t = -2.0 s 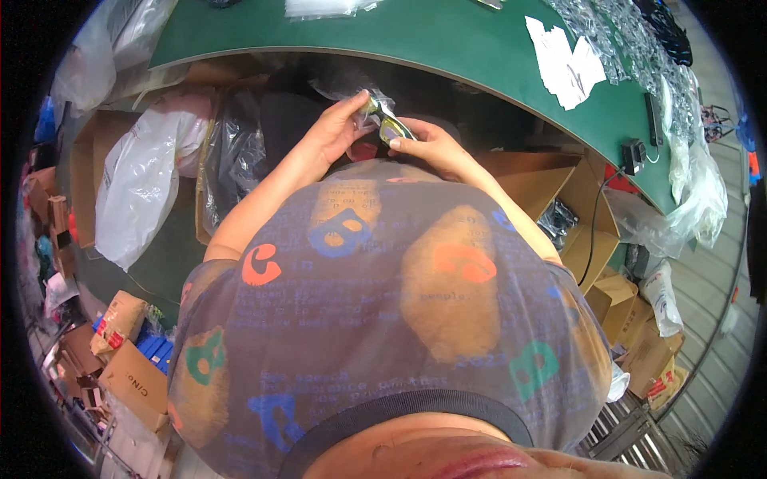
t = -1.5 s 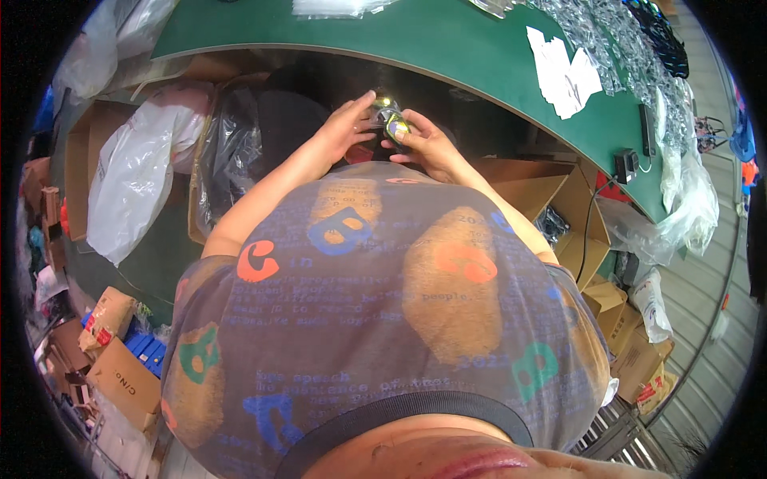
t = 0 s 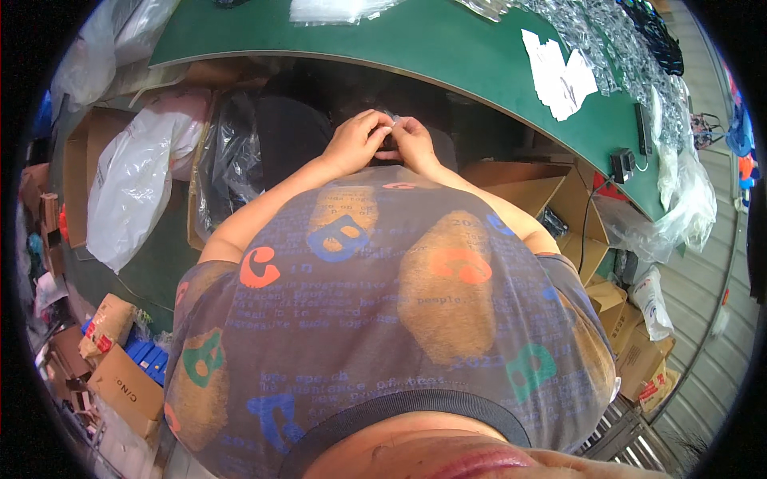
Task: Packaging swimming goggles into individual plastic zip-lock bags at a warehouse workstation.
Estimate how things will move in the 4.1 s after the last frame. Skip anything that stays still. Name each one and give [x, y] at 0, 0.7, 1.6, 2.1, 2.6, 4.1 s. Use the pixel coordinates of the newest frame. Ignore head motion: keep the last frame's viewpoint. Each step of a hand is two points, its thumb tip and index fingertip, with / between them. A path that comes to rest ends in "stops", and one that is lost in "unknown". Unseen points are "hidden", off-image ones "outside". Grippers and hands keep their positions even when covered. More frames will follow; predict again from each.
swimming goggles with yellow mirrored lenses: [389, 134] [390, 139] [399, 156] [409, 158] [411, 155] [427, 156]
clear plastic zip-lock bag: [391, 123] [389, 142] [402, 152] [409, 153] [413, 145] [430, 145]
left hand: [387, 132]/[389, 125] [373, 153]/[367, 147] [406, 142]/[407, 133] [402, 163]/[404, 162] [404, 137]/[405, 137] [422, 140]/[401, 135]
right hand: [392, 121]/[388, 123] [409, 143]/[420, 151] [412, 121]/[387, 137] [411, 123]/[390, 142] [447, 126]/[422, 131] [451, 137]/[446, 136]

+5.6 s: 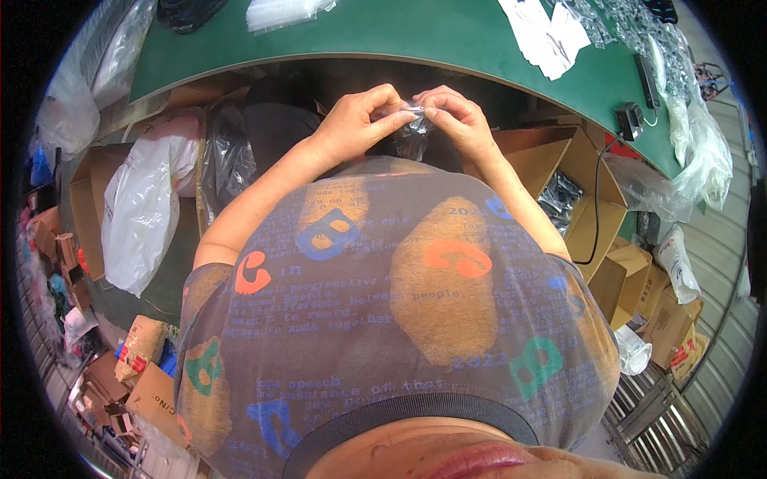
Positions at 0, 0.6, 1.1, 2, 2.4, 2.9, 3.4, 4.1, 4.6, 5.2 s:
left hand: [407, 118]/[391, 116] [414, 140]/[408, 87] [413, 132]/[413, 94] [414, 133]/[413, 91] [415, 132]/[414, 90] [417, 134]/[415, 82] [418, 133]/[410, 72] [422, 128]/[409, 71] [425, 131]/[412, 69] [413, 127]/[405, 80]
right hand: [427, 114]/[422, 114] [431, 111]/[428, 114] [437, 116]/[431, 115] [436, 115]/[429, 113] [429, 116]/[424, 112] [427, 113]/[423, 108] [420, 116]/[417, 107] [415, 113]/[411, 103] [413, 113]/[408, 107] [423, 110]/[422, 94]

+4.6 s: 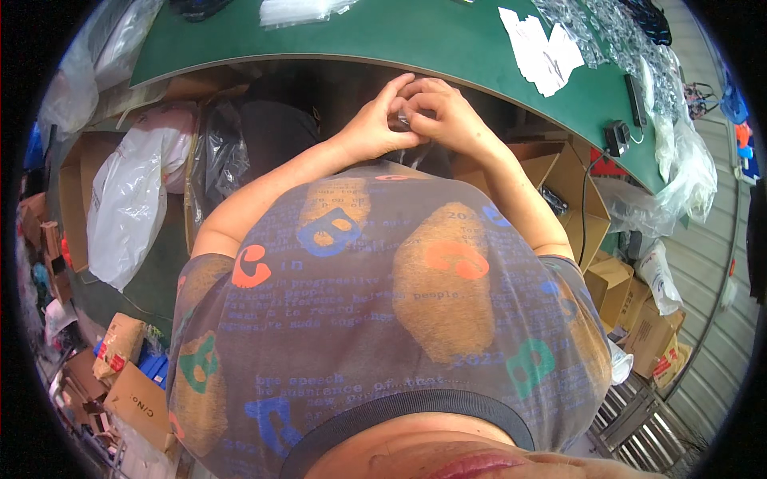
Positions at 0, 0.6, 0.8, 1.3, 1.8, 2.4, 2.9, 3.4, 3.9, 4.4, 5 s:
clear plastic zip-lock bag: [403, 125] [402, 127] [416, 133] [418, 153] hidden hidden hidden hidden hidden hidden hidden
black swimming goggles with strap: hidden hidden hidden hidden hidden hidden hidden outside outside [280, 85] [321, 91]
left hand: [421, 139]/[412, 79] [411, 135]/[405, 89] [404, 122]/[405, 115] [370, 134]/[370, 129] [373, 124]/[371, 123] [369, 130]/[367, 128] [362, 139]/[356, 136] [300, 138]/[297, 137] [254, 32]/[275, 15] [283, 80]/[294, 78] [314, 80]/[340, 78]
right hand: [412, 121]/[407, 115] [421, 119]/[421, 103] [426, 121]/[425, 112] [431, 151]/[426, 141] unknown

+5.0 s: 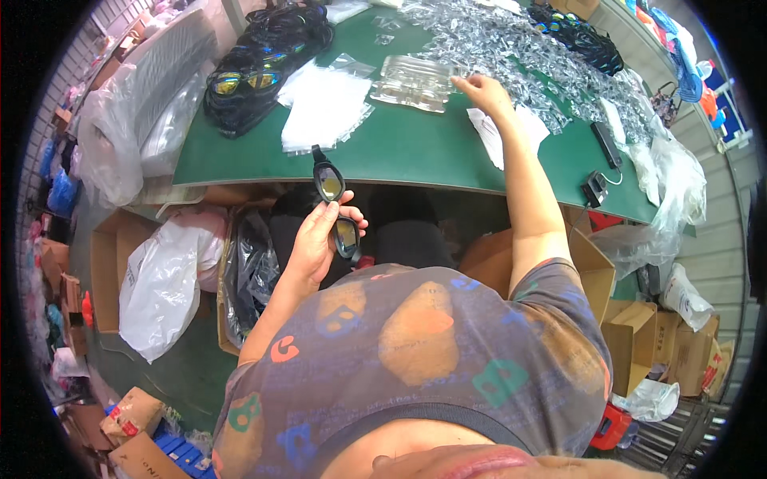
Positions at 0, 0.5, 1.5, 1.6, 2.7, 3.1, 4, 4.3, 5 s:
black swimming goggles with strap: [337, 210] [345, 198] [370, 219] [368, 220] [385, 216] [388, 226] stops
clear plastic goggle insert: hidden [383, 222] [369, 212] [369, 212] [384, 212] [387, 222] [388, 219] hidden hidden
white paper slip: hidden hidden hidden hidden hidden [518, 153] [457, 141] [382, 207] [386, 213]
left hand: [331, 201]/[350, 198] [333, 190]/[359, 191] [372, 216]/[380, 214] [371, 216]/[380, 214] [377, 213]/[396, 216] [391, 245]/[399, 225] [397, 241]/[399, 218] [394, 235]/[398, 211] [386, 241]/[397, 213]
right hand: [454, 83]/[468, 86] [405, 184]/[414, 178] [430, 120]/[433, 112] [448, 99]/[451, 93] [521, 146]/[529, 141] [525, 150]/[529, 150] [446, 190]/[450, 187] [390, 260]/[394, 247] [397, 247]/[389, 233]

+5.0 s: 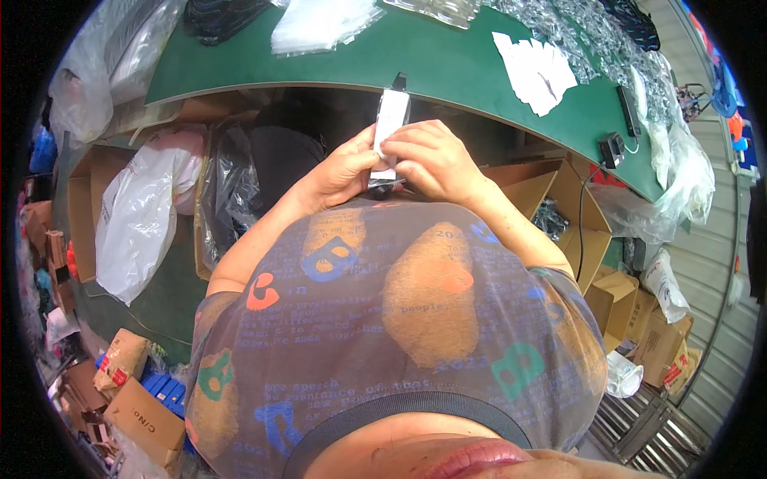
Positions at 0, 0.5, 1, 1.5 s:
black swimming goggles with strap: [387, 139] [382, 107] [387, 114] [381, 119]
small clear accessory packet: [382, 178] [368, 148] [386, 154] [377, 158]
white paper slip: [389, 126] [368, 87] [381, 96] [378, 101]
left hand: [386, 157]/[401, 128] [366, 123]/[388, 94] [383, 139]/[388, 90] [378, 142]/[383, 96]
right hand: [399, 166]/[391, 149] [423, 109]/[399, 114] [407, 54]/[416, 38] [399, 73]/[410, 55]

